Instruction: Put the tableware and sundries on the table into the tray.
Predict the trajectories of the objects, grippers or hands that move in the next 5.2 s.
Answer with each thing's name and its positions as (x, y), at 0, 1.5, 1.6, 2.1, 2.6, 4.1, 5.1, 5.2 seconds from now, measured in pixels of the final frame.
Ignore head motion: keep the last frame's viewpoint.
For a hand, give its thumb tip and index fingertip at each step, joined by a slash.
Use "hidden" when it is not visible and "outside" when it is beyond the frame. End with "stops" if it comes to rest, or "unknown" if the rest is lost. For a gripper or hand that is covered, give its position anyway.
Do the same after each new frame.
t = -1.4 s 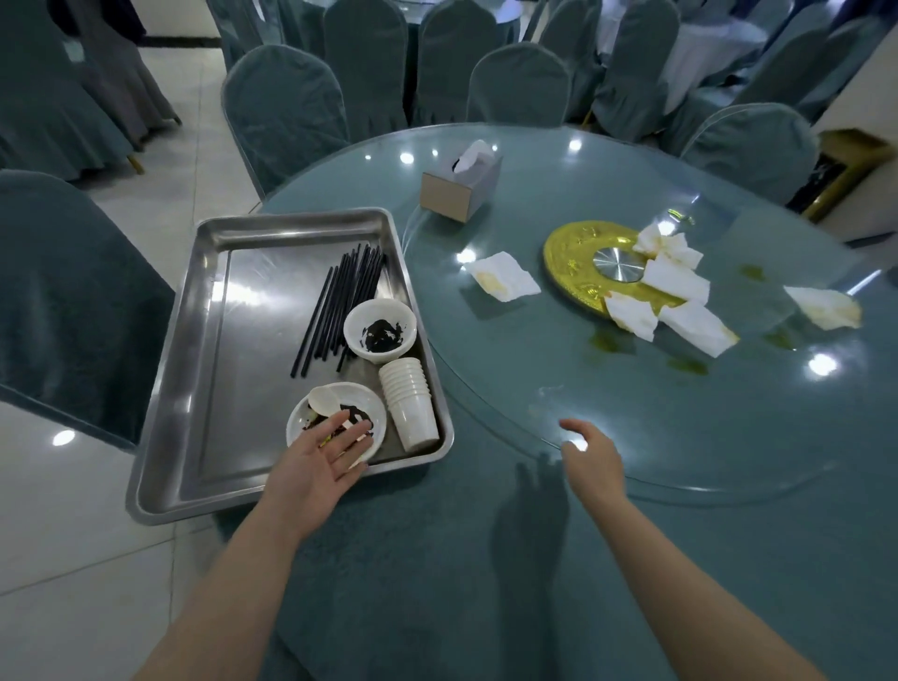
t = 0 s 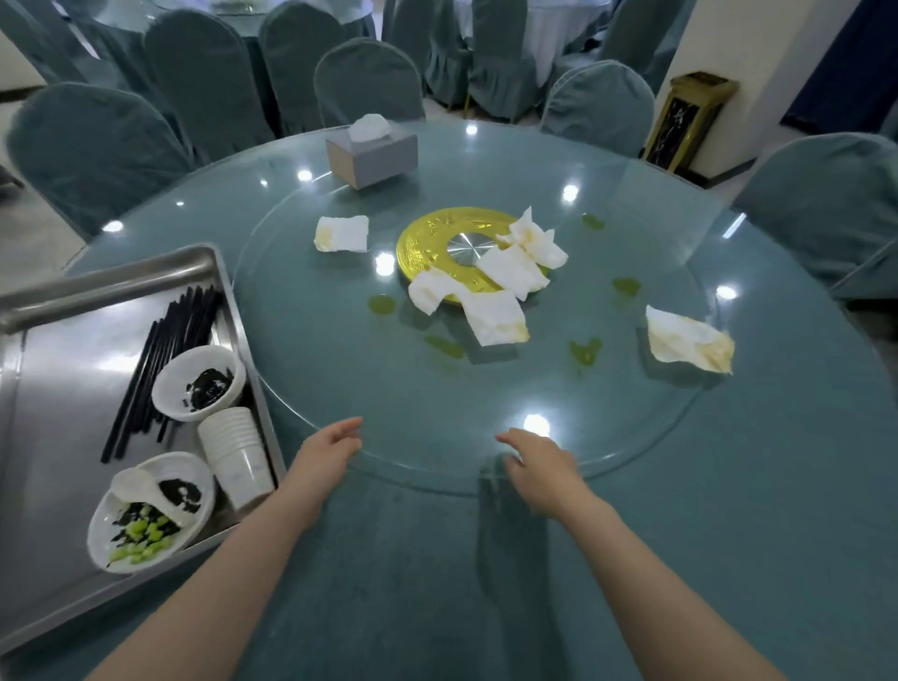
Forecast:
white napkin with yellow edge: (494, 317) (405, 251) (403, 245) (374, 248) (77, 342) (63, 325) stops
used white napkin: (512, 271) (463, 271) (446, 265) (390, 291) (200, 380) (85, 497) stops
crumpled yellow-stained napkins: (535, 241) (524, 275) (522, 279) (464, 283) (258, 367) (183, 460) stops
left hand: (357, 443)/(363, 421) (463, 286)/(439, 247) (444, 279)/(425, 243) (364, 285)/(383, 285) (152, 396)/(149, 361) (224, 502)/(198, 447) (318, 477)/(304, 431) (324, 476)/(309, 431)
right hand: (511, 452)/(495, 432) (493, 291)/(504, 252) (498, 293)/(498, 269) (469, 296)/(454, 279) (268, 386)/(249, 365) (510, 475)/(540, 437) (499, 469)/(501, 436) (537, 452)/(546, 422)

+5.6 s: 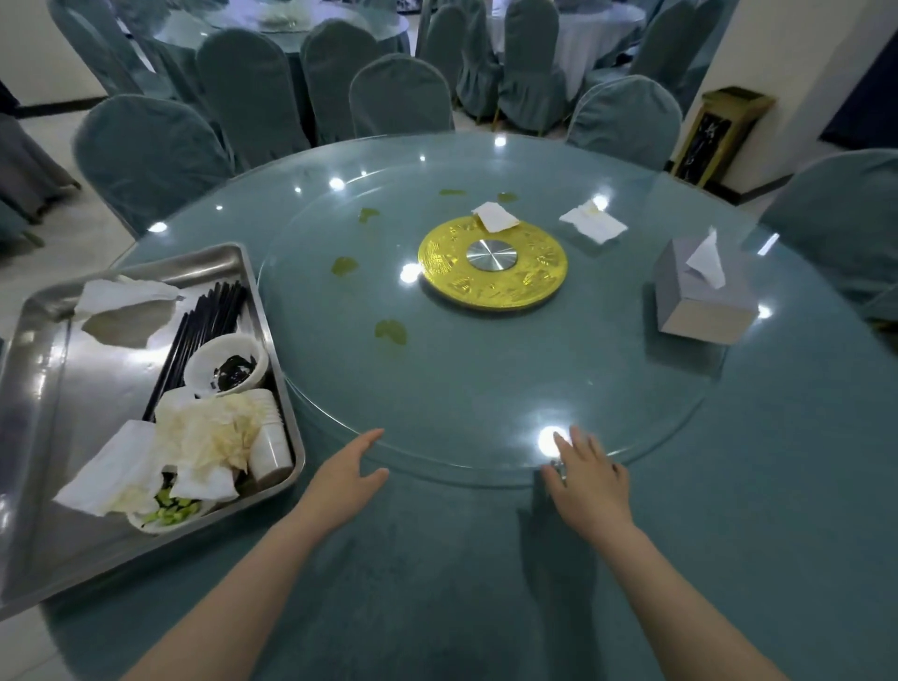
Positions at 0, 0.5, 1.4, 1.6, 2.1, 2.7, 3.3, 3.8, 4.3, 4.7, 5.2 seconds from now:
square napkin with yellow spot: (593, 222) (593, 222) (593, 222) (593, 222) (593, 222) (490, 290) (441, 312) (348, 341) (85, 450) (74, 470) (138, 460)
small stained white napkin: (495, 216) (495, 216) (495, 216) (495, 216) (495, 216) (495, 216) (496, 233) (392, 283) (156, 403) (101, 425) (150, 438)
used white napkin: (112, 472) (112, 472) (112, 472) (112, 472) (112, 472) (112, 472) (112, 472) (112, 472) (82, 477) (56, 481) (69, 494)
crumpled yellow-stained napkins: (208, 440) (208, 440) (208, 440) (208, 440) (208, 440) (208, 440) (208, 440) (208, 440) (208, 440) (133, 458) (189, 441)
left hand: (384, 470)/(379, 426) (401, 467)/(399, 425) (439, 432)/(449, 389) (442, 423)/(448, 378) (444, 353)/(436, 304) (489, 365)/(480, 321) (450, 372)/(446, 327) (332, 370)/(344, 350) (74, 469)/(60, 444) (39, 500)/(19, 471) (59, 502)/(49, 467)
right hand: (545, 465)/(555, 433) (599, 472)/(621, 431) (580, 445)/(580, 410) (556, 436)/(548, 407) (576, 391)/(574, 368) (542, 317)/(543, 298) (496, 302)/(503, 295) (439, 324)/(431, 322) (220, 403)/(198, 396) (107, 466)/(99, 441) (269, 420)/(269, 390)

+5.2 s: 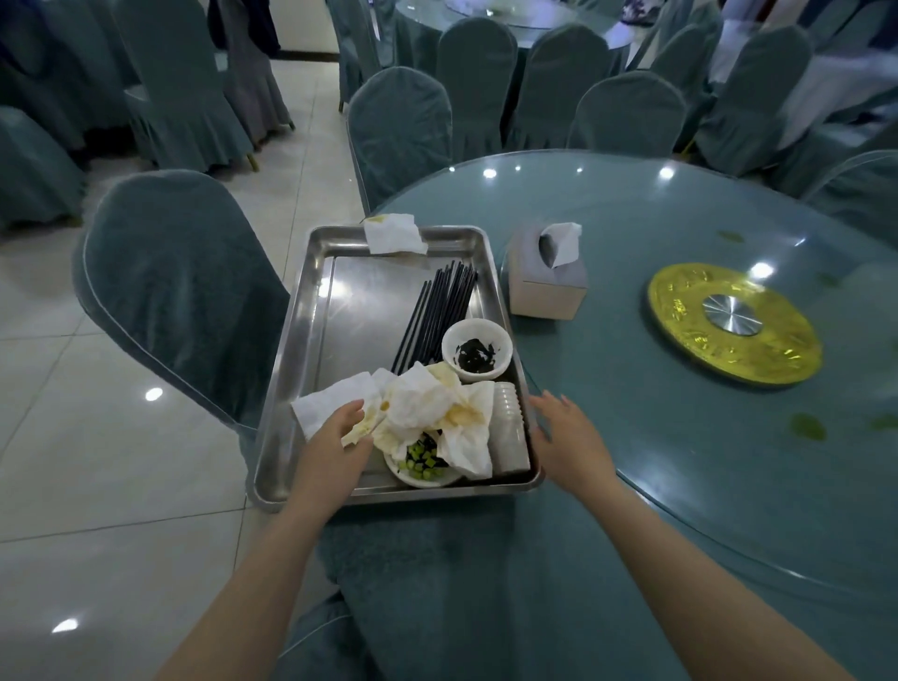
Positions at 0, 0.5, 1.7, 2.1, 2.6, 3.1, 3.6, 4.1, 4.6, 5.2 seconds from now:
glass turntable with gold center: (731, 315) (736, 317) (752, 319) stops
gray tissue box: (547, 272) (547, 272) (587, 392) (618, 418) (647, 442) (638, 423) (632, 410) (667, 437) (666, 431) (712, 424)
white tissue: hidden hidden (893, 413) (893, 413) outside outside outside outside outside outside
left hand: (369, 434)/(361, 400) (430, 445)/(428, 410) (633, 420)/(583, 353) (668, 444)/(605, 368) (654, 452)/(625, 387) (641, 449)/(626, 391) (634, 448)/(627, 391) (630, 429)/(619, 392) (682, 399)/(683, 385) (886, 477)/(876, 469)
right hand: (533, 424)/(531, 394) (613, 506)/(612, 463) (777, 522)/(777, 498) (717, 418)/(749, 387) (819, 424)/(818, 407) (770, 431)/(765, 428) (763, 409)/(781, 378) outside outside (888, 467)/(883, 462)

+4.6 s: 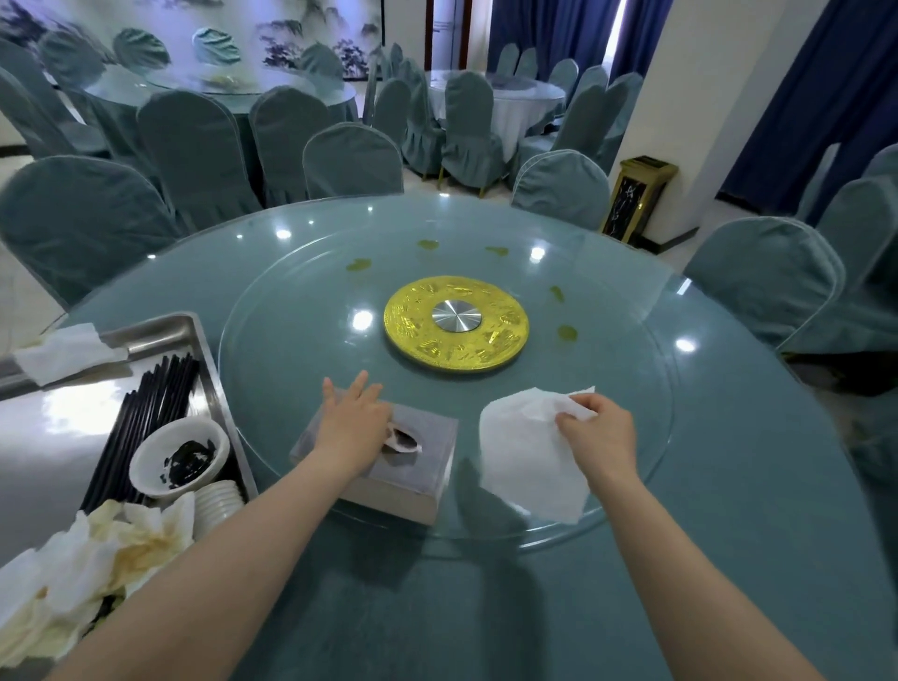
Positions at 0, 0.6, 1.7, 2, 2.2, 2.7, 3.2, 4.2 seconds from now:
gray tissue box: (386, 458) (339, 462) (353, 441) (331, 433) (309, 420) (279, 278) stops
white tissue: (533, 452) (495, 522) (582, 468) (563, 469) (523, 476) (551, 464) (495, 433) (416, 380)
left hand: (385, 423)/(389, 407) (482, 445)/(476, 440) (428, 496)/(413, 439) (397, 486)/(389, 435) (359, 482)/(372, 430) (405, 499)/(403, 451) (425, 479)/(399, 438) (388, 492)/(358, 420)
right hand: (564, 415)/(559, 408) (481, 435)/(482, 430) (579, 511)/(560, 478) (527, 526)/(531, 489) (496, 530)/(489, 501) (578, 467)/(575, 446) (502, 488)/(501, 450) (437, 431)/(429, 408)

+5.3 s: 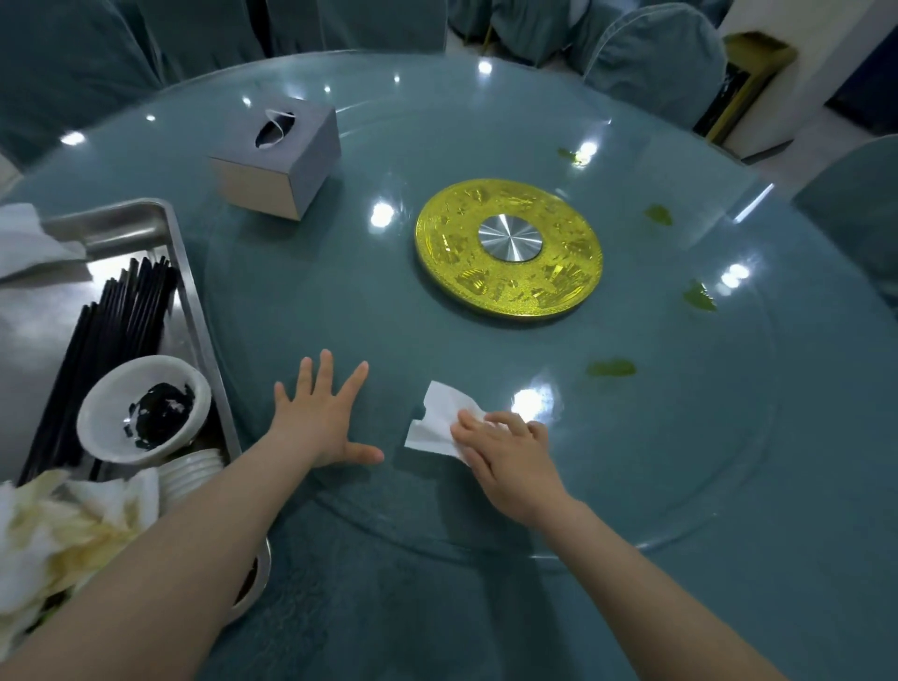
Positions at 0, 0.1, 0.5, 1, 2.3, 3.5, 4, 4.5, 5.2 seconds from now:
crumpled yellow-stained napkins: (73, 541) (73, 541) (73, 541) (73, 541) (73, 541) (17, 586) outside (99, 536) (99, 536)
white tissue: (445, 423) (459, 435) (530, 471) (596, 472) (508, 399) outside outside (19, 508) (19, 508)
left hand: (382, 458)/(360, 359) (384, 458)/(361, 360) (384, 452)/(377, 357) (449, 501)/(375, 416) (454, 500)/(384, 413) outside outside outside (50, 662)/(61, 592)
right hand: (469, 444)/(450, 428) (487, 458)/(463, 443) (567, 497)/(540, 476) (609, 508)/(612, 521) (564, 442)/(526, 395) outside outside (345, 519)/(346, 465) (474, 568)/(493, 520)

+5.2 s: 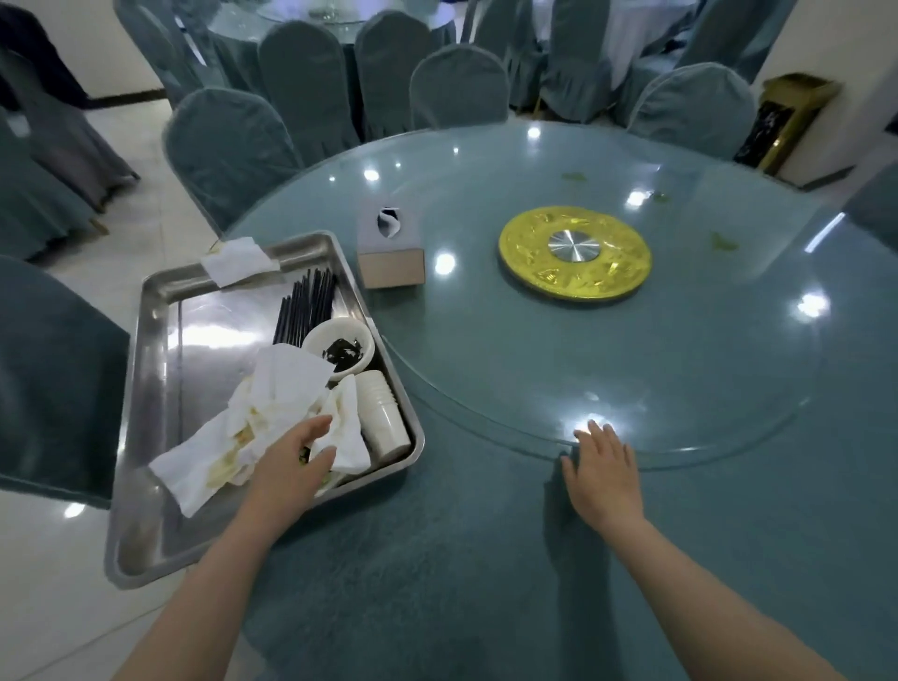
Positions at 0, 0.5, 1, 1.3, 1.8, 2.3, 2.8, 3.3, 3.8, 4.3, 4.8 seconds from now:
gray tissue box: (390, 244) (390, 244) (390, 244) (535, 381) (594, 390) (641, 388) (662, 377) (730, 402) stops
white tissue: hidden hidden (504, 335) (504, 335) (602, 363) (697, 477) (675, 437) (643, 380) (671, 474) (672, 454) (638, 399)
left hand: (331, 445)/(330, 416) (392, 422)/(399, 396) (448, 402)/(437, 359) (509, 396)/(500, 346) (558, 416)/(563, 376) (586, 411)/(587, 393) (597, 420)/(600, 390) (621, 399)/(599, 308) (576, 413)/(562, 356) (564, 413)/(552, 369) (613, 407)/(583, 332)
right hand: (565, 455)/(576, 428) (586, 449)/(595, 426) (555, 401)/(563, 364) (598, 409)/(595, 379) (615, 369)/(614, 352) (714, 458)/(717, 468) (679, 388)/(659, 387) (670, 354)/(644, 331) (681, 442)/(669, 444) (682, 420)/(667, 421) (657, 363)/(633, 341)

